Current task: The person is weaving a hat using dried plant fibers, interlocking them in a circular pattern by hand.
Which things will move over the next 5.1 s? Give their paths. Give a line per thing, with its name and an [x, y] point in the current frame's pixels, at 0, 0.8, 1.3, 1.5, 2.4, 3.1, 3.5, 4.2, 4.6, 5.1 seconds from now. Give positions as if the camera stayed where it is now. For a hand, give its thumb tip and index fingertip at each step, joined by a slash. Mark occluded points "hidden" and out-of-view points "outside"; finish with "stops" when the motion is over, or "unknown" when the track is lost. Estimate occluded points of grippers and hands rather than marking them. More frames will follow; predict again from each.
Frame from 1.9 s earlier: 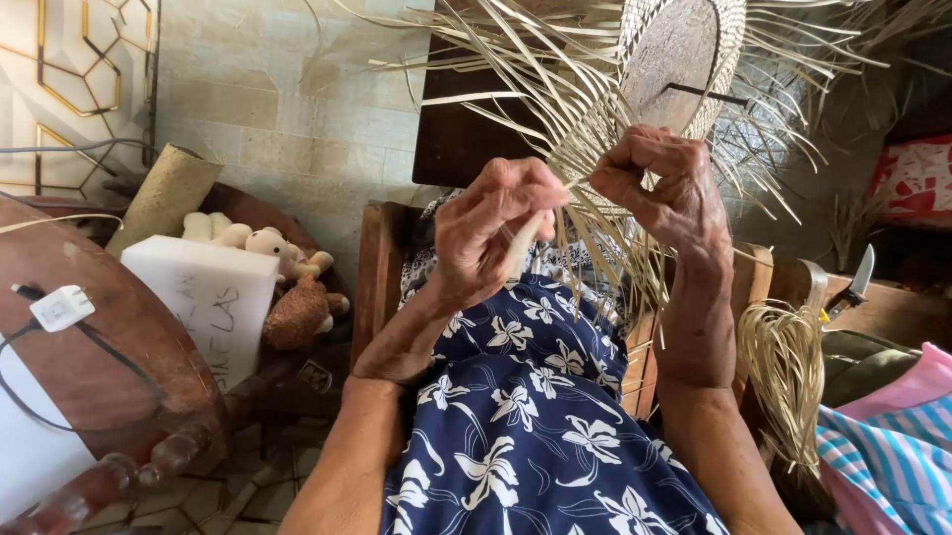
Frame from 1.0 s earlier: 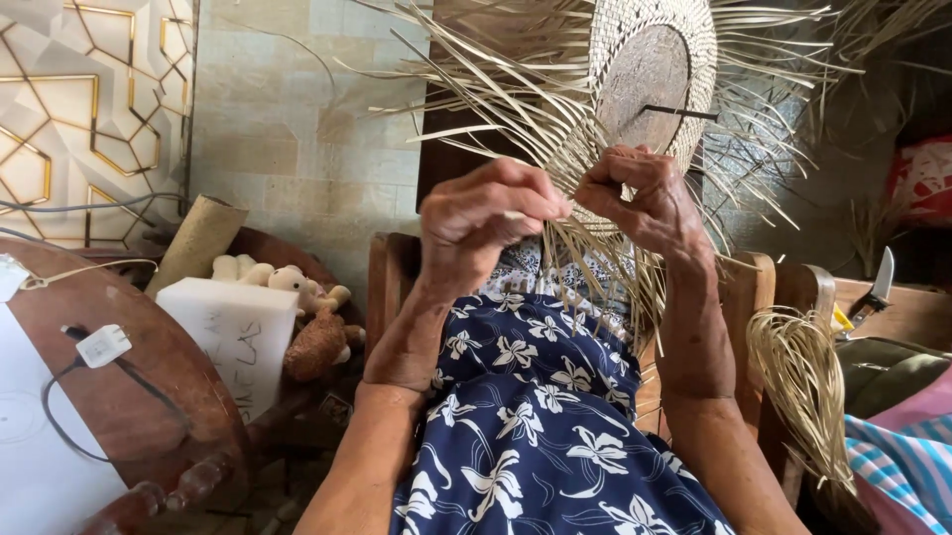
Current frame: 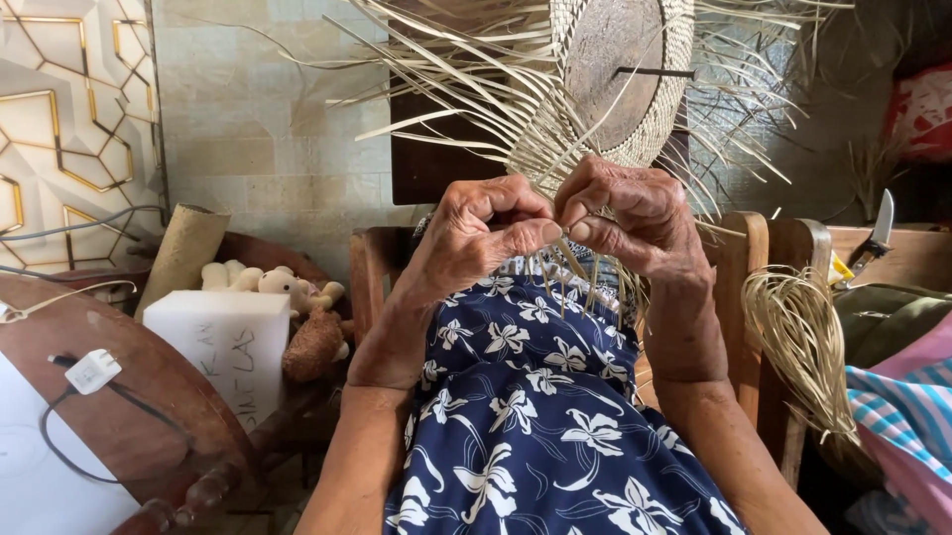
thin dried fiber strip: [562, 229] [566, 244] [567, 247] [565, 247] [563, 249] [567, 252] [566, 250] stops
left hand: [556, 230]/[554, 233] [559, 249]/[546, 255] [555, 248]/[543, 259] stops
right hand: [566, 230]/[567, 233] [566, 249]/[571, 252] [567, 248]/[571, 251] [564, 248]/[569, 251] [561, 250]/[564, 253] [564, 256]/[568, 258] [561, 254]/[568, 257] stops

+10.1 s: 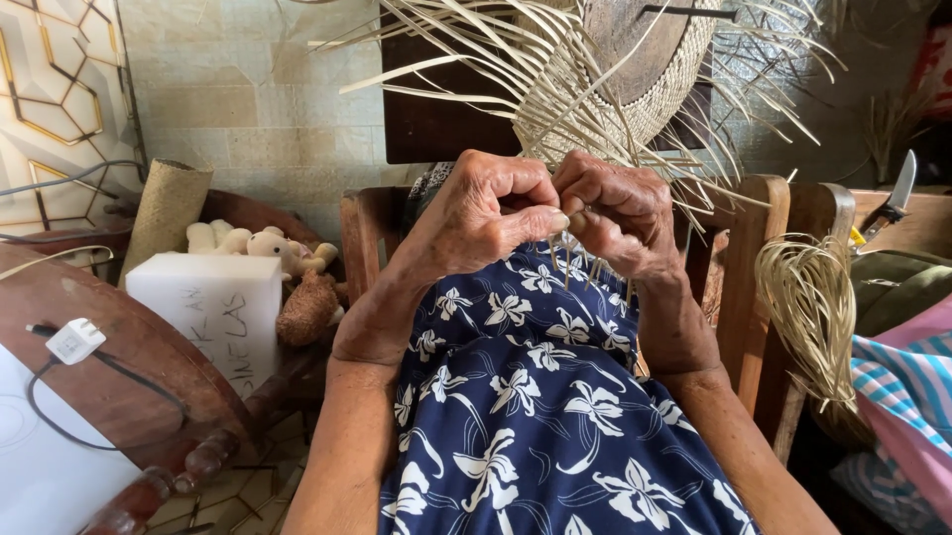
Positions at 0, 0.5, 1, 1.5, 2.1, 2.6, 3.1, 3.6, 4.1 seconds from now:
thin dried fiber strip: [570, 217] [590, 191] [585, 182] [583, 180] [580, 187] [573, 159] [573, 191] [576, 175] [569, 178]
left hand: [563, 222]/[541, 241] [575, 200]/[587, 180] [584, 191]/[588, 178] [573, 194]/[579, 186] [561, 182]/[573, 188] [567, 174]/[575, 170] [562, 193]/[573, 198] [554, 178]/[567, 174] [553, 175]/[565, 172]
right hand: [561, 216]/[566, 222] [593, 191]/[593, 191] [585, 184]/[584, 192] [579, 173]/[580, 194] [589, 189]/[582, 195] [569, 183]/[579, 184] [566, 200]/[576, 200] [572, 190]/[580, 178] [569, 172]/[573, 190]

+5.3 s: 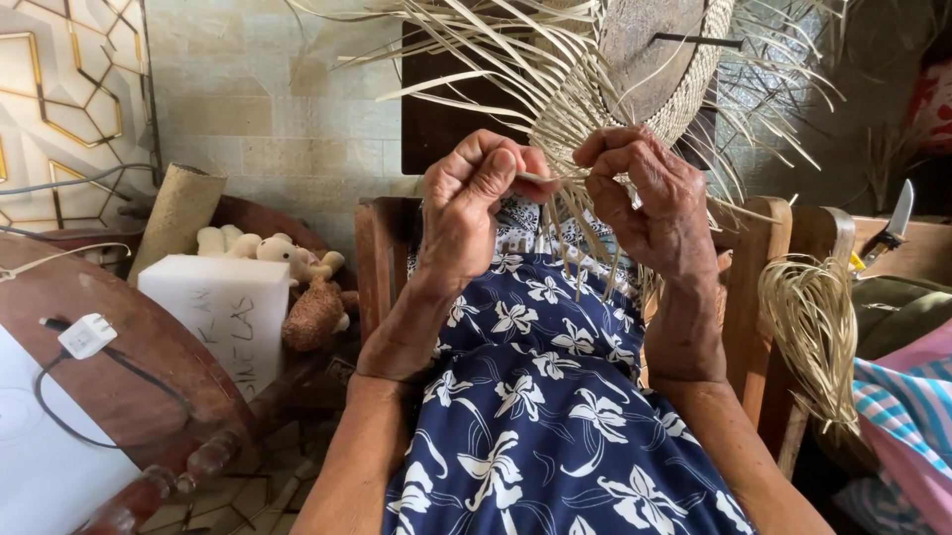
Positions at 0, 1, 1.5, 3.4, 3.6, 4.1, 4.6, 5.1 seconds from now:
thin dried fiber strip: [562, 180] [584, 166] [559, 179] [633, 118] [577, 120] [570, 97] [579, 90] [571, 96]
partly woven straw hat: [635, 65] [635, 65] [635, 65] [625, 76] [615, 80] stops
left hand: [506, 149]/[521, 172] [481, 153]/[491, 151] [511, 167]/[520, 177] [525, 140]/[523, 150] [523, 140]/[520, 157] [529, 145]/[523, 153] stops
right hand: [594, 168]/[593, 186] [919, 191]/[924, 182] [589, 161]/[590, 166] unknown

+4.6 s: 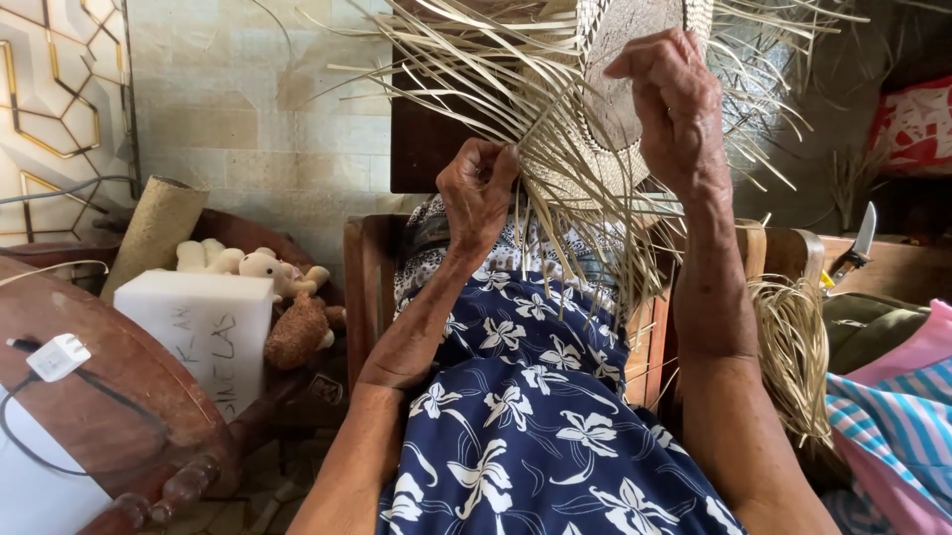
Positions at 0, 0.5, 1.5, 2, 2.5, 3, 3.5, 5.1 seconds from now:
partly woven straw hat: [604, 92] [602, 92] [612, 72] [612, 73] [610, 72] [613, 75] [614, 76] [613, 86]
left hand: [517, 153]/[510, 166] [517, 154]/[509, 164] [513, 157]/[512, 160] [511, 154]/[512, 151] [514, 147]/[515, 144] [519, 145]/[513, 151] [514, 138]/[518, 146] [536, 119]/[536, 116]
right hand: [629, 72]/[612, 82] [600, 87]/[602, 80] [507, 130]/[502, 140] [511, 159]/[509, 154] [505, 111]/[514, 121] [519, 134]/[525, 140] [518, 130]/[521, 129] [519, 87]/[527, 92]

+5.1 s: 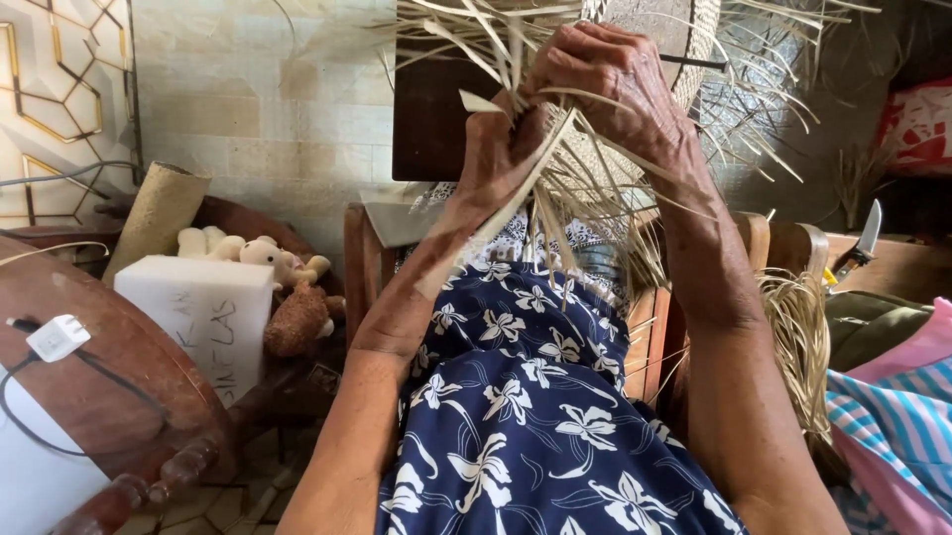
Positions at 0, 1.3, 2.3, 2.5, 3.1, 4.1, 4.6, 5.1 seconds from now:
left hand: [546, 112]/[546, 109] [550, 113]/[558, 103] [524, 119]/[554, 105] [550, 101]/[548, 64] [554, 96]/[551, 101] [562, 88]/[558, 68] [568, 77]/[569, 82] [497, 85]/[523, 57]
right hand: [530, 78]/[538, 84] [542, 104]/[557, 95] [556, 57]/[555, 66] [546, 53]/[563, 52] [563, 58]/[565, 68] [559, 46]/[565, 45] [567, 37]/[564, 36] [571, 46]/[569, 57]

